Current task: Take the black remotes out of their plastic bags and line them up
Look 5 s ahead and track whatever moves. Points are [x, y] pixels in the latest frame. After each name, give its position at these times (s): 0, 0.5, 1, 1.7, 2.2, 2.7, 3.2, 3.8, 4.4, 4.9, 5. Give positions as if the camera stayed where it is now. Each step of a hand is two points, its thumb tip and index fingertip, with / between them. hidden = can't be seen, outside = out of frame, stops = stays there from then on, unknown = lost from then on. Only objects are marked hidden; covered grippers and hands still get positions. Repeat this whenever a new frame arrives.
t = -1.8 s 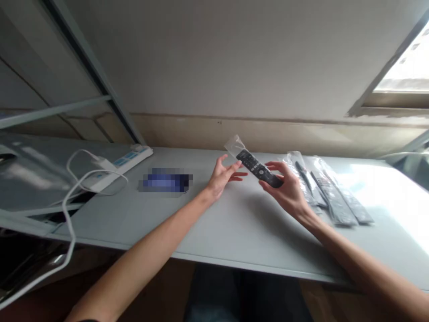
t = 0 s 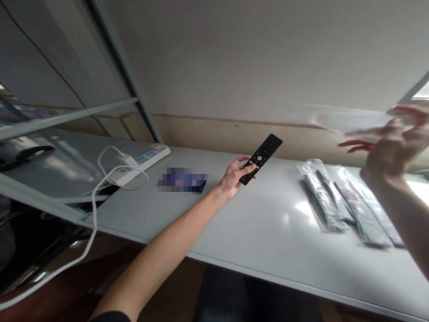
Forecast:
black remote control: [261, 158] [253, 183] [244, 196] [239, 199] stops
clear plastic bag: [349, 120] [280, 169] [265, 173] [262, 172] [262, 174] [273, 173] stops
black remote control: [319, 204] [319, 204] [319, 204] [319, 204] [319, 204] [319, 204] [312, 184] [272, 164] [276, 155] [289, 142] [283, 146]
clear plastic bag: [317, 199] [317, 199] [317, 199] [317, 199] [317, 199] [317, 199] [309, 179] [264, 153] [269, 154] [295, 137] [297, 135]
left hand: [259, 167]/[251, 159] [263, 170]/[251, 177] [255, 185]/[251, 175] [253, 192]/[273, 176] [255, 189]/[257, 174] [255, 190]/[256, 173] [255, 190]/[257, 173] [267, 163]/[272, 166] [262, 163]/[265, 155] [257, 161]/[256, 160] [262, 166]/[263, 163]
right hand: [397, 116]/[394, 105] [297, 167]/[308, 158] [286, 175]/[282, 161] [268, 189]/[264, 174] [270, 187]/[266, 176] [313, 191]/[315, 190] [318, 191]/[314, 187] [280, 180]/[270, 164] [299, 160]/[301, 176] [323, 121]/[308, 128] [328, 107]/[310, 119]

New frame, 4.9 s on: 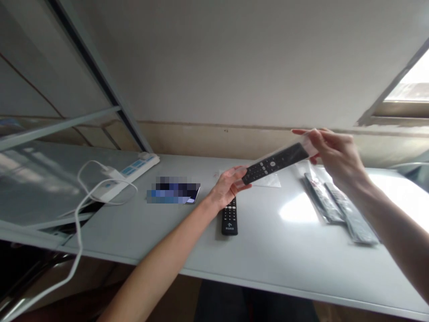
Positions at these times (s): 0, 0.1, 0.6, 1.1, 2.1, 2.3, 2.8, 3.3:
black remote control: [274, 163] [270, 166] [251, 179] [248, 199] [246, 214] stops
clear plastic bag: [280, 159] [283, 156] [329, 145] [274, 169] [271, 178] [269, 176] [251, 169] [251, 175]
left hand: [248, 170]/[247, 168] [253, 175]/[254, 170] [260, 186]/[255, 173] [263, 181]/[253, 171] [257, 197]/[257, 191] [261, 202]/[257, 185] [256, 199]/[251, 185] [259, 204]/[258, 191]
right hand: [307, 131]/[294, 136] [310, 119]/[296, 128] [369, 136]/[358, 133] [300, 176]/[301, 167] [297, 177]/[300, 169] [295, 174]/[298, 166] [272, 163]/[273, 157] [280, 171]/[278, 161]

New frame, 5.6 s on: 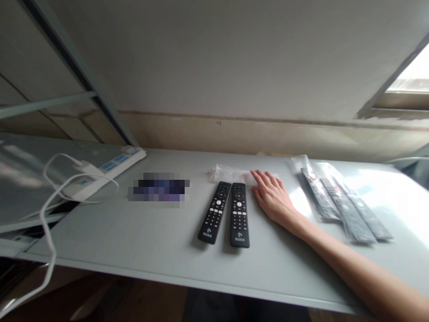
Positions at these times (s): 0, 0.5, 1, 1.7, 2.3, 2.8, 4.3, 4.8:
black remote control: [318, 192] [318, 192] [318, 192] [318, 192] [318, 192] [318, 192] [315, 192] [308, 184]
clear plastic bag: [315, 187] [315, 187] [315, 187] [315, 187] [315, 187] [315, 187] [311, 186] [304, 176]
right hand: [256, 187]/[253, 172] [255, 187]/[252, 174] [255, 188]/[252, 173] [252, 188]/[246, 176] [254, 186]/[251, 175] [257, 196]/[251, 206] [308, 179]/[309, 178] [296, 178]/[297, 163]

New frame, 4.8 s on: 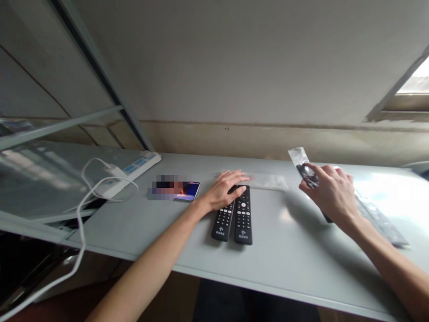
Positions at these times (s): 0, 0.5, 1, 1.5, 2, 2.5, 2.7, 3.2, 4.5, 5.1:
black remote control: [315, 186] [257, 189] [257, 193] [263, 179] [261, 174] [260, 165] [257, 164] [253, 166] [230, 157] [225, 159]
clear plastic bag: [310, 179] [250, 183] [251, 189] [256, 178] [254, 173] [260, 164] [262, 162] [273, 156] [266, 179] [261, 177]
left hand: [246, 189]/[251, 181] [248, 179]/[247, 183] [252, 187]/[250, 182] [241, 172]/[239, 170] [235, 169]/[234, 165] [232, 167]/[233, 165] [230, 166]/[233, 162] [232, 166]/[234, 164] [223, 162]/[221, 164] [228, 165]/[224, 164]
right hand: [302, 180]/[303, 166] [260, 195]/[251, 174] [261, 199]/[250, 181] [290, 171]/[288, 165] [291, 169]/[287, 182] [296, 153]/[296, 167] [297, 144]/[298, 155] [312, 135]/[315, 144] [293, 172]/[294, 175] [287, 171]/[290, 168]

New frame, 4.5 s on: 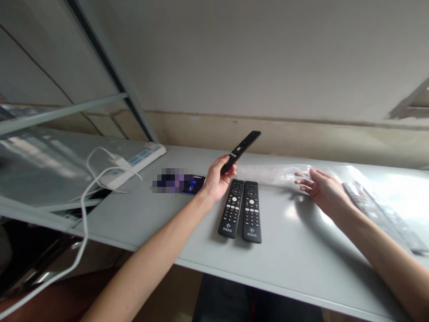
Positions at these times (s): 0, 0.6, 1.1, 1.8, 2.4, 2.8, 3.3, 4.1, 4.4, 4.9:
black remote control: [240, 150] [233, 152] [233, 153] [254, 157] [287, 217] [277, 217] [265, 216] stops
clear plastic bag: [276, 175] [273, 173] [268, 173] stops
black remote control: [372, 215] [372, 215] [372, 215] [372, 215] [372, 215] [372, 215] [372, 215] [377, 219] [353, 214] [274, 179]
clear plastic bag: [368, 209] [368, 209] [368, 209] [368, 209] [368, 209] [368, 209] [368, 209] [370, 211] [344, 204] [259, 172]
left hand: [231, 156]/[229, 158] [236, 159]/[232, 158] [238, 159]/[231, 156] [258, 169]/[250, 163] [254, 186]/[244, 197] [258, 191]/[249, 198] [257, 197]/[250, 201] [256, 194]/[248, 202] [258, 194]/[248, 202] [259, 170]/[256, 176]
right hand: [305, 169]/[305, 173] [299, 168]/[302, 165] [289, 170]/[297, 169] [287, 168]/[284, 165] [276, 195]/[293, 209] [269, 195]/[290, 217] [262, 195]/[283, 213] [349, 198]/[352, 190] [338, 201]/[332, 187] [262, 188]/[257, 164]

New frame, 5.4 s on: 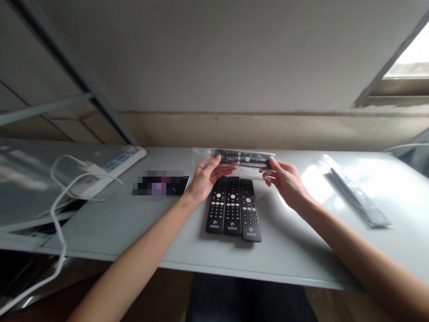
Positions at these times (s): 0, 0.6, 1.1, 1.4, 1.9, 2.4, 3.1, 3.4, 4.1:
black remote control: [245, 159] [247, 158] [240, 166] [238, 167] [214, 156] [212, 158] [209, 160] [207, 162] [244, 171]
clear plastic bag: [235, 158] [251, 157] [269, 151] [290, 144] [261, 155] [253, 164] [245, 168] stops
left hand: [224, 157]/[224, 162] [221, 158]/[223, 157] [229, 164]/[230, 163] [228, 164]/[228, 165] [223, 161]/[223, 156] [223, 161]/[222, 157] [219, 161]/[217, 159] [219, 163]/[213, 160] [249, 183]/[244, 178]
right hand: [268, 157]/[264, 170] [283, 144]/[286, 155] [303, 137]/[301, 139] [325, 130]/[327, 130] [292, 150]/[297, 155] [272, 156]/[281, 156] [262, 170]/[255, 168] [264, 173]/[260, 175] [250, 166]/[248, 176]

